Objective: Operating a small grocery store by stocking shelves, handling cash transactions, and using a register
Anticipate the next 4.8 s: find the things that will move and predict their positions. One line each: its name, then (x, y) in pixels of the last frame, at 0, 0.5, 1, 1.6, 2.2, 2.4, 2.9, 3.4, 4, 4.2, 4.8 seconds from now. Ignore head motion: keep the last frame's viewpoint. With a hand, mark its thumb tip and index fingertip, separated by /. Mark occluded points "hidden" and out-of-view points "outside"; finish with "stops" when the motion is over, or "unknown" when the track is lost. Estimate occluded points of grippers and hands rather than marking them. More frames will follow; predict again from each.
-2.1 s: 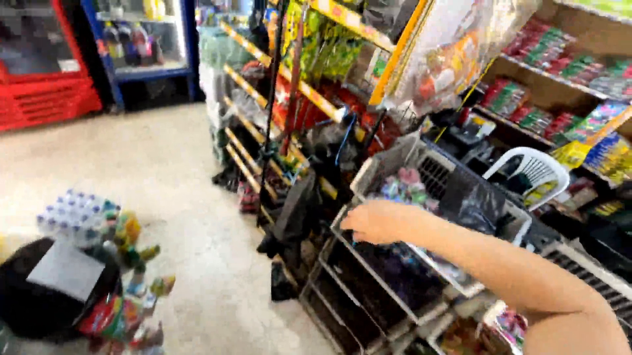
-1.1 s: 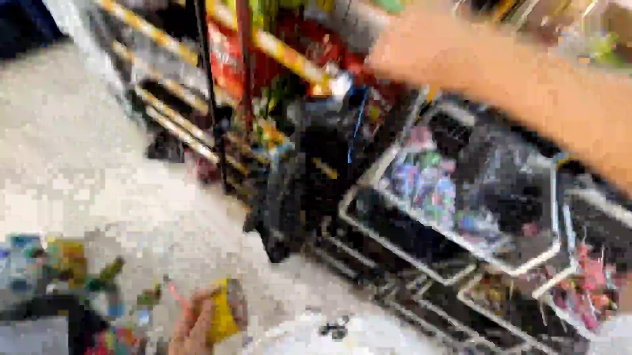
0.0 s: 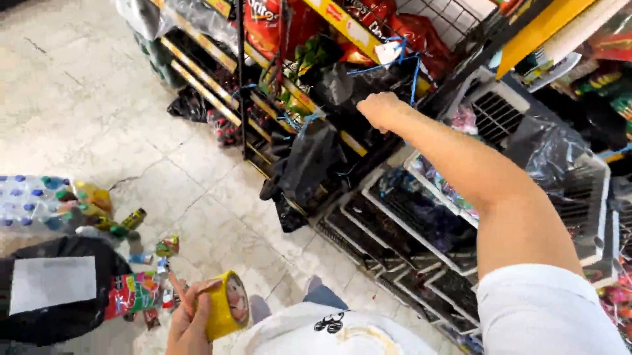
yellow tape roll: (224, 304) (203, 349) outside outside outside outside outside outside outside outside outside
orange pen: (179, 291) outside outside outside outside outside outside outside outside outside outside
black plastic bag: (351, 97) (270, 273) outside outside outside outside outside outside outside outside outside
left hand: (205, 291)/(218, 287) (216, 340)/(191, 337) outside outside outside outside outside outside outside outside outside
right hand: (382, 124)/(368, 114) (272, 265)/(265, 264) outside outside outside outside outside outside outside outside outside

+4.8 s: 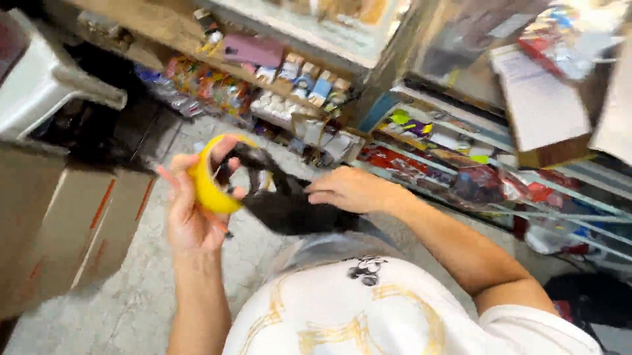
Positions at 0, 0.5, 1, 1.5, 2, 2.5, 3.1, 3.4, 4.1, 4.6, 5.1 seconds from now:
yellow tape roll: (227, 175) (275, 175) (367, 94) (419, 61) (488, 64) outside outside outside outside outside outside
orange pen: (183, 191) (233, 197) (320, 118) (364, 63) (430, 71) outside outside outside outside outside outside
black plastic bag: (291, 205) (376, 145) (434, 114) (404, 141) (433, 190) (626, 35) (529, 0) outside outside outside outside
clear lidded plastic tub: (474, 35) (474, 35) outside (427, 155) (387, 139) (522, 57) outside stops
red and silver snack packet: (561, 41) (561, 41) (561, 41) (561, 41) (561, 41) (561, 41) (561, 41) (561, 41) (561, 41) outside outside
left hand: (175, 172)/(196, 163) (231, 176)/(241, 170) (338, 85)/(352, 81) (419, 16)/(408, 28) (523, 30)/(526, 19) unknown
right hand: (310, 191)/(321, 196) (434, 149)/(408, 115) (515, 37)/outside (432, 192)/(445, 157) (365, 153)/(379, 102) (469, 104)/(477, 31) (625, 12)/outside outside outside outside outside

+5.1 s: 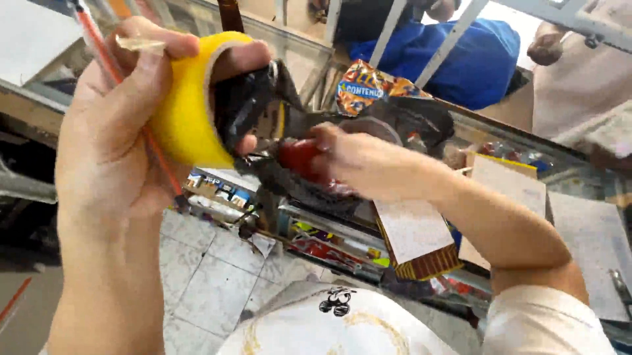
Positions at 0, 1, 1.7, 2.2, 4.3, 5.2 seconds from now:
yellow tape roll: (215, 101) (185, 103) (183, 111) (192, 91) (47, 234) (51, 272)
orange pen: (130, 106) (97, 102) (96, 111) (103, 90) (5, 247) (28, 274)
black plastic bag: (326, 168) (315, 173) (306, 176) (296, 175) (344, 115) hidden
red and silver snack packet: (306, 161) hidden (280, 144) (280, 144) hidden hidden
orange and blue snack packet: (360, 89) (360, 89) (360, 89) (426, 75) hidden hidden
left hand: (159, 51)/(186, 52) (125, 59)/(152, 62) (122, 69)/(146, 73) (130, 40)/(153, 45) (20, 220)/(39, 223) (46, 250)/(54, 252)

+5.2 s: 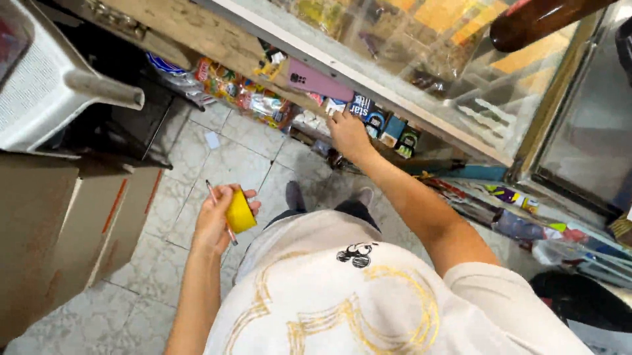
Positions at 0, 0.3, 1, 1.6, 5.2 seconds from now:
yellow tape roll: (240, 210) (234, 201) (230, 197) (230, 192) (439, 260)
orange pen: (221, 212) (215, 202) (211, 196) (211, 193) hidden
left hand: (229, 188)/(236, 189) (223, 178)/(230, 180) (221, 174)/(228, 176) (221, 169)/(229, 171) (451, 262)/(451, 263)
right hand: (333, 129)/(329, 123) (327, 121)/(336, 124) (336, 110)/(338, 111) (338, 120)/(341, 127) outside

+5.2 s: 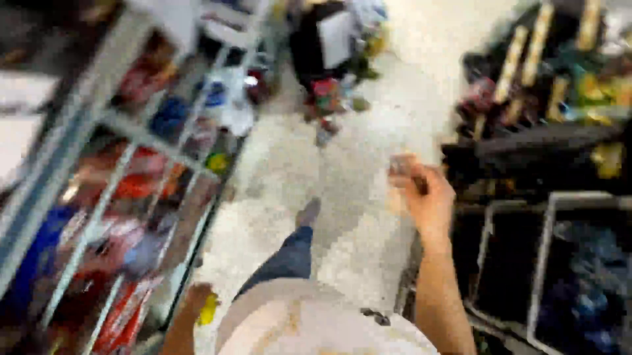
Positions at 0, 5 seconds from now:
right hand: (409, 177)/(410, 167) outside

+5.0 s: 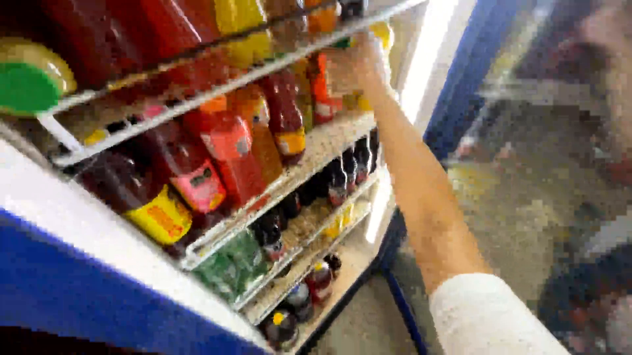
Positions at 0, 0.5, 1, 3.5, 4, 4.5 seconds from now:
red drink bottle with green cap: (331, 81) outside outside hidden hidden hidden
right hand: (331, 48)/(342, 37) outside outside unknown

